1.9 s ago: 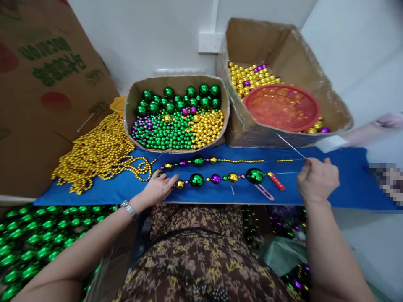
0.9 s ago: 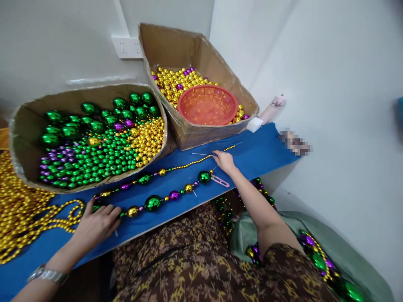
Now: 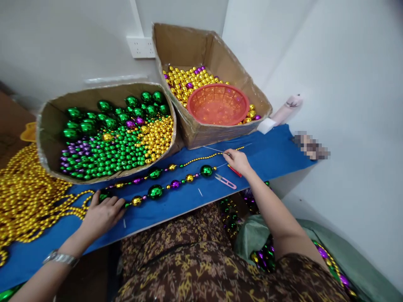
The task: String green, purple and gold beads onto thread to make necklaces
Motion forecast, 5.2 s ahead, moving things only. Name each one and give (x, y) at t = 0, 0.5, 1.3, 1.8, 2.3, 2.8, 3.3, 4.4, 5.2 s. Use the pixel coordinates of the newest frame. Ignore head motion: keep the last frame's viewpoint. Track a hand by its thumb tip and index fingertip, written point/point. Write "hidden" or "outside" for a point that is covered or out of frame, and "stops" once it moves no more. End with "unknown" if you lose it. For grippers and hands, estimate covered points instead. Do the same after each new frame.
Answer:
green, purple and gold bead necklace: (145, 197) (150, 192) (151, 192) (140, 198) (124, 202) (124, 208) (120, 200) (132, 197) (132, 197)
long threading needle: (215, 150) (298, 115) hidden hidden (256, 122) (235, 131) (227, 138) hidden (195, 146)
left hand: (125, 206)/(122, 206) (116, 204)/(115, 205) (202, 192)/(200, 175) (177, 205)/(170, 188) (114, 206)/(117, 199) (117, 218)/(111, 204) (107, 188)/(92, 188) (150, 127)/(149, 125) (135, 128)/(135, 123)
right hand: (226, 152)/(224, 152) (289, 133)/(280, 138) unknown

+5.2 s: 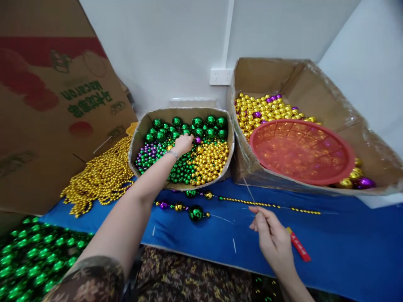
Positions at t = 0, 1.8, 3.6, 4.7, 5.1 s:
long threading needle: (249, 191) hidden (197, 202) (193, 202) (192, 206)
large purple bead: hidden hidden (209, 203) (179, 186) (179, 190)
left hand: (193, 145)/(194, 140) outside (107, 202)/(98, 186) (166, 185)/(172, 186) (167, 187)/(172, 187)

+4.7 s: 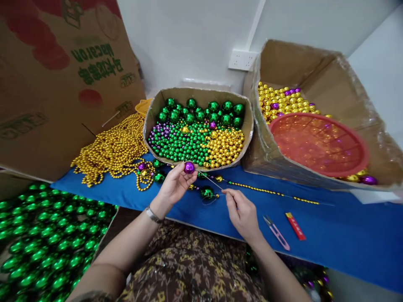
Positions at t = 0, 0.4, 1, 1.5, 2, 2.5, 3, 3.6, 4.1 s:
green, purple and gold bead necklace: (161, 176) (161, 176) (161, 176) (161, 176) (183, 185) (179, 179) stops
long threading needle: (212, 181) (209, 185) (206, 189) (209, 190) (239, 179) (368, 187) (368, 173) (272, 167) (272, 165)
large purple bead: (190, 168) (190, 171) (191, 177) (200, 183) (246, 189) (358, 202) (348, 197) (272, 185) (271, 184)
left hand: (185, 163)/(190, 165) (186, 165)/(190, 166) (193, 177)/(188, 170) (207, 188)/(200, 177) (218, 201)/(220, 187) (200, 200)/(203, 196) (203, 201)/(204, 183) (224, 194)/(229, 190) (242, 195)/(239, 202)
right hand: (228, 196)/(221, 192) (226, 198)/(220, 193) (223, 205)/(220, 197) (222, 204)/(217, 198) (250, 200)/(243, 198) (344, 210)/(333, 211) (338, 207)/(326, 205) (271, 195)/(263, 195) (272, 194)/(262, 195)

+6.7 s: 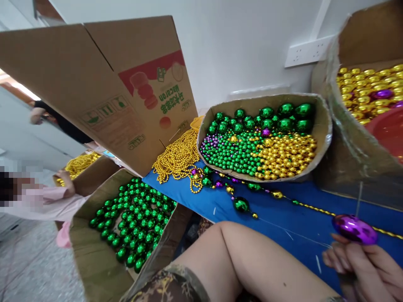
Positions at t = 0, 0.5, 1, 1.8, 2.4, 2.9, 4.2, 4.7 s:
green, purple and gold bead necklace: (225, 186) (225, 186) (225, 186) (229, 189) (256, 195) stops
long threading needle: hidden hidden outside outside (377, 200) (321, 191) (278, 198) (280, 206)
large purple bead: hidden hidden outside outside (375, 228) (330, 214) (291, 211) (289, 215)
small green bead: hidden hidden hidden hidden hidden hidden (272, 186) (279, 201)

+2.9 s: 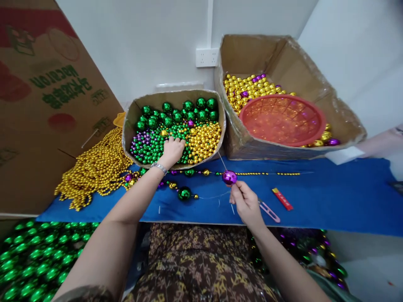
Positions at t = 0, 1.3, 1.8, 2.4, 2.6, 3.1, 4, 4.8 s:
long threading needle: (224, 164) (203, 178) (206, 184) (206, 186) (206, 186) (204, 179) (198, 175) (202, 182)
large purple bead: (229, 177) (212, 184) (212, 187) (211, 190) (211, 191) (212, 190) (209, 186) (208, 186)
small green bead: hidden (195, 171) (202, 181) (203, 184) (204, 185) (207, 182) (201, 178) (199, 180)
large gold bead: (164, 133) (164, 133) (164, 133) (164, 133) (164, 133) (164, 133) (185, 169) (188, 176)
left hand: (180, 146)/(183, 146) (196, 173)/(194, 164) (199, 176)/(200, 175) (199, 178)/(202, 179) (200, 179)/(202, 180) (187, 155)/(190, 155) (188, 176)/(188, 160) (191, 182)/(191, 168)
right hand: (233, 185)/(228, 189) (220, 192)/(215, 189) (219, 194)/(215, 192) (219, 196)/(214, 194) (218, 197)/(214, 196) (218, 197)/(215, 197) (217, 194)/(213, 192) (220, 192)/(214, 189)

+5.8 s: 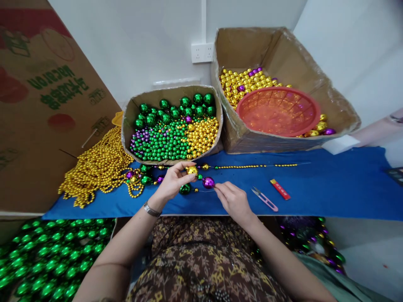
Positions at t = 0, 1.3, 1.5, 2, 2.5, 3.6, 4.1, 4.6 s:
long threading needle: (201, 178) (216, 168) (216, 168) (217, 168) (216, 168) (203, 169) (202, 170) (209, 177)
large purple bead: (208, 183) (219, 177) (220, 177) (222, 178) (220, 177) (212, 179) (211, 180) (214, 183)
small green bead: (200, 177) (216, 169) (216, 169) (218, 169) (216, 170) (205, 172) (205, 172) (210, 178)
large gold bead: (192, 171) (212, 160) (213, 160) (214, 160) (212, 160) (199, 164) (199, 165) (206, 172)
small purple bead: hidden hidden hidden hidden hidden (188, 150) (189, 154) (201, 166)
left hand: (196, 175)/(195, 165) (190, 147)/(190, 147) (186, 146)/(186, 147) (164, 131)/(166, 129) (162, 131)/(163, 130) (188, 148)/(189, 148) (189, 152)/(188, 149) (203, 164)/(200, 164)
right hand: (216, 189)/(213, 188) (223, 183)/(224, 177) (223, 183)/(224, 177) (224, 184)/(226, 178) (223, 183)/(225, 177) (216, 184)/(216, 178) (216, 184)/(216, 178) (218, 187)/(217, 180)

